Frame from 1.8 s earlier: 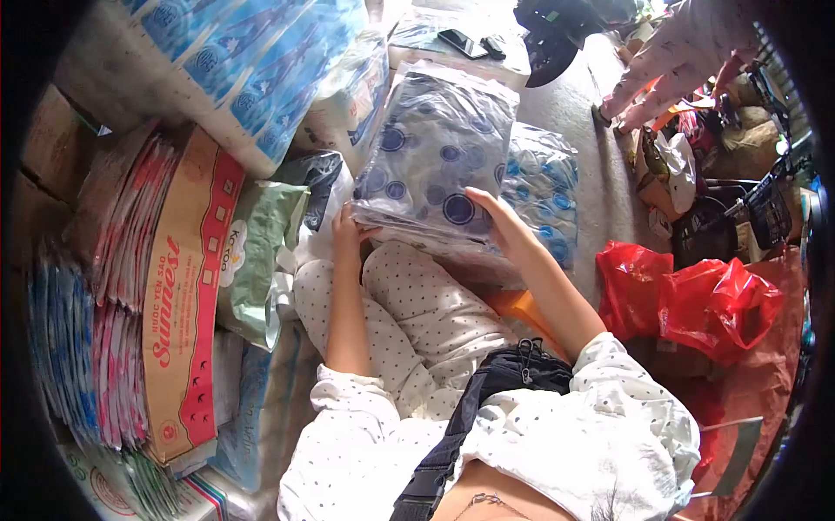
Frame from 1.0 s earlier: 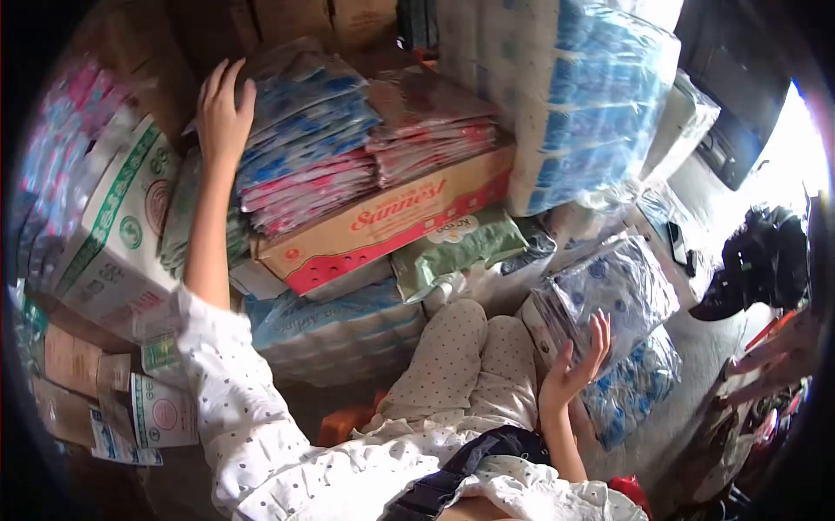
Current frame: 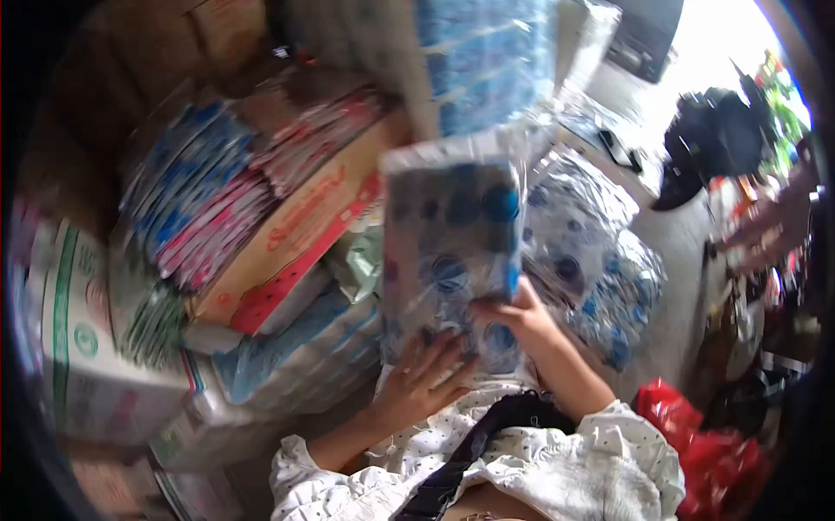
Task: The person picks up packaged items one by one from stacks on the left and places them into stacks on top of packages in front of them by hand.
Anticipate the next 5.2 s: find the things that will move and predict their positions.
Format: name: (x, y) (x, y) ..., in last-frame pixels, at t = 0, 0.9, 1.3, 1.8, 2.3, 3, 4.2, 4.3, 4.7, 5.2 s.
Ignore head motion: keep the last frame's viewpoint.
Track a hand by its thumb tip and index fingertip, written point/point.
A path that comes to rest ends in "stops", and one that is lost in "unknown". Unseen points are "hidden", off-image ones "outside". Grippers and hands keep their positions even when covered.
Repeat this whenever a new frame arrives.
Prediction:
blue-dotted raincoat packet: (451, 254) (611, 299) (606, 293) (613, 293) (613, 293) (613, 293) hidden hidden hidden hidden
blue-dotted raincoat packet: (163, 150) (186, 134) (179, 131) (243, 187) (413, 256) (405, 284) (619, 299) stops
left hand: (463, 390)/(474, 361) (164, 188)/(152, 161) (159, 182)/(148, 165) (239, 293)/(223, 257) (416, 378)/(418, 353) (399, 328)/(380, 296) (418, 309)/(422, 292) (416, 312)/(421, 297) (443, 315)/(441, 314) (451, 334)/(449, 328)
right hand: (476, 312)/(473, 279) (646, 314)/(658, 324) (629, 310)/(629, 311) (635, 286)/(641, 267) (472, 300)/(462, 282) (502, 355)/(492, 300) (645, 297)/(645, 292) (642, 290)/(646, 284) (501, 348)/(490, 309) (365, 454)/(323, 426)

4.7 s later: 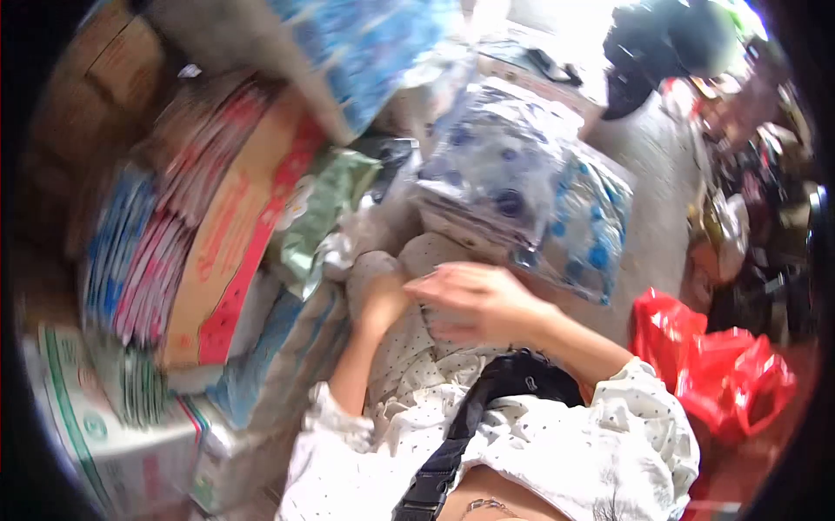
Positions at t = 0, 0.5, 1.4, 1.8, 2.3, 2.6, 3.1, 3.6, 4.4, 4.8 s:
blue-dotted raincoat packet: (99, 241) (99, 241) (135, 270) (393, 237) (634, 217) (600, 224) (591, 215) stops
blue-dotted raincoat packet: hidden hidden hidden (107, 233) (107, 233) (107, 233) (107, 233) (107, 233) (140, 250) (314, 256)
left hand: (398, 285)/(397, 285) (417, 300)/(413, 294) (168, 314)/(148, 285) (410, 362)/(418, 346) (503, 294)/(510, 248) (490, 235)/(501, 193) (488, 230)/(503, 194) (411, 226)/(410, 180) (171, 301)/(156, 260) (355, 347)/(368, 316)
right hand: (455, 316)/(426, 279) (354, 454)/(304, 439) (381, 319)/(361, 314) (498, 253)/(430, 229) (670, 241)/(667, 221) (640, 228)/(636, 224) (614, 209)/(622, 207) (617, 207)/(650, 207) (535, 211)/(533, 185) (382, 250)/(368, 255)

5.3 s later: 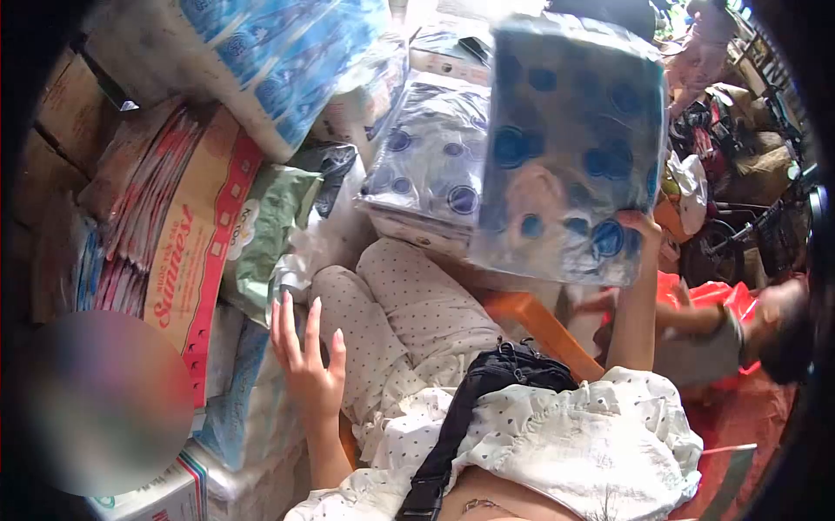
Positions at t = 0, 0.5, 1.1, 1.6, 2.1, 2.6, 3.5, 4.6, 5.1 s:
blue-dotted raincoat packet: (571, 150) (559, 191) (524, 225) (524, 225) (524, 225) hidden hidden hidden hidden
blue-dotted raincoat packet: (72, 260) (72, 260) (72, 260) (93, 283) (218, 249) (581, 195) (535, 196) (555, 197) (555, 197)
blue-dotted raincoat packet: hidden hidden hidden hidden (73, 296) (73, 296) (73, 296) (367, 201) (449, 159)
left hand: (337, 335)/(319, 304) (338, 334)/(329, 305) (85, 320)/(58, 305) (102, 350)/(87, 329) (279, 385)/(217, 361) (517, 291)/(515, 278) (142, 355)/(128, 339) (341, 346)/(351, 333) (269, 348)/(266, 324)
right hand: (617, 220)/(607, 213) (582, 221)/(578, 215) (567, 175)/(596, 150) (259, 222)/(244, 195) (274, 246)/(260, 219) (624, 228)/(617, 203) (567, 198)/(583, 170) (439, 211)/(428, 175) (504, 183)/(514, 161)

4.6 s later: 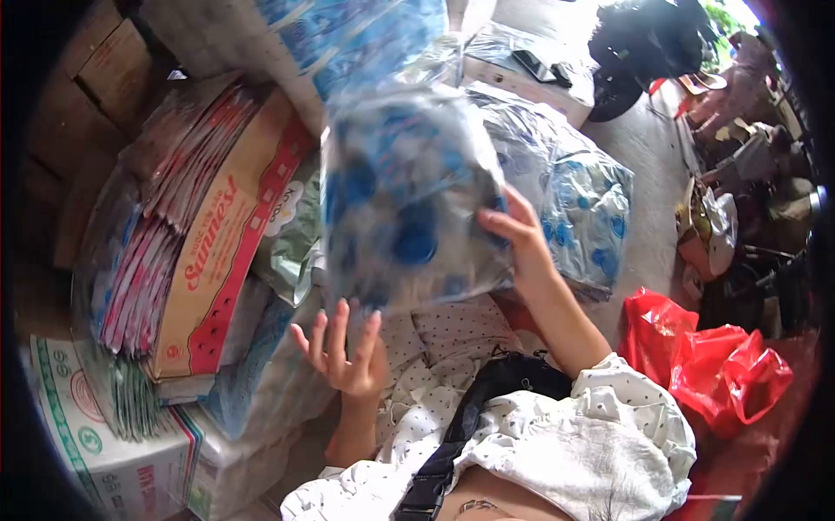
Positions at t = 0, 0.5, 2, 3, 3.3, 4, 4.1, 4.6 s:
blue-dotted raincoat packet: (411, 198) (493, 168) (488, 159) stops
blue-dotted raincoat packet: (102, 247) (102, 247) (357, 257) (591, 210) stops
red-dotted raincoat packet: (170, 124) (170, 124) (170, 124) (170, 124) (170, 124) (170, 124) (179, 119) (212, 170)
left hand: (367, 331)/(379, 320) (297, 323)/(298, 300) (392, 371)/(391, 358) (373, 320)/(368, 298) (362, 322)/(356, 300) (180, 177)/(159, 148) (181, 159)/(166, 135) (179, 270)/(175, 249)
right hand: (480, 215)/(473, 180) (543, 197)/(555, 178) (434, 280)/(397, 247) (620, 239)/(640, 223) (531, 220)/(564, 185) (534, 192)/(553, 157) (541, 192)/(559, 156) (498, 215)/(478, 197)

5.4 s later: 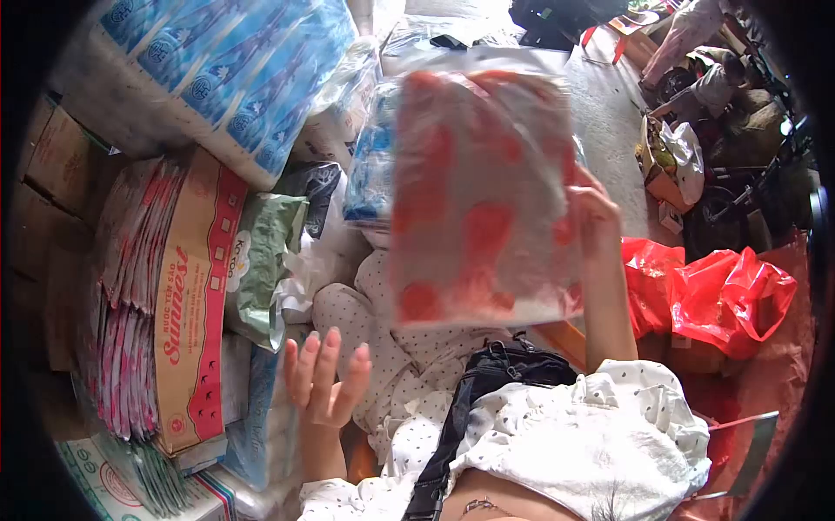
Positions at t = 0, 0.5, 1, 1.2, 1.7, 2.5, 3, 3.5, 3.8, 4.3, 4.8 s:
red-dotted raincoat packet: (485, 189) (541, 183) (519, 192) (519, 192) (519, 192) hidden hidden hidden hidden hidden hidden
red-dotted raincoat packet: (120, 215) (120, 215) (121, 220) (128, 219) (340, 268) (546, 180) (501, 191) (501, 191) (501, 191) (501, 191) hidden
red-dotted raincoat packet: hidden hidden hidden hidden (121, 226) (121, 226) (124, 226) (124, 256) (136, 312) (371, 258) (537, 172)
left hand: (356, 356)/(361, 350) (268, 361)/(266, 339) (141, 236)/(117, 225) (149, 261)/(134, 242) (353, 385)/(353, 366) (191, 278)/(168, 250) (150, 245)/(131, 235) (180, 286)/(156, 262) (180, 365)/(157, 345) (393, 372)/(393, 358) (335, 350)/(330, 329)
right hand: (571, 195)/(552, 163) (599, 184)/(590, 167) (579, 173)/(580, 148) (531, 184)/(524, 160) (391, 248)/(372, 238) (590, 179)/(600, 161) (691, 200)/(704, 142) (391, 312)/(385, 139) (324, 251)/(335, 155) (428, 252)/(416, 211) (583, 164)/(578, 159)

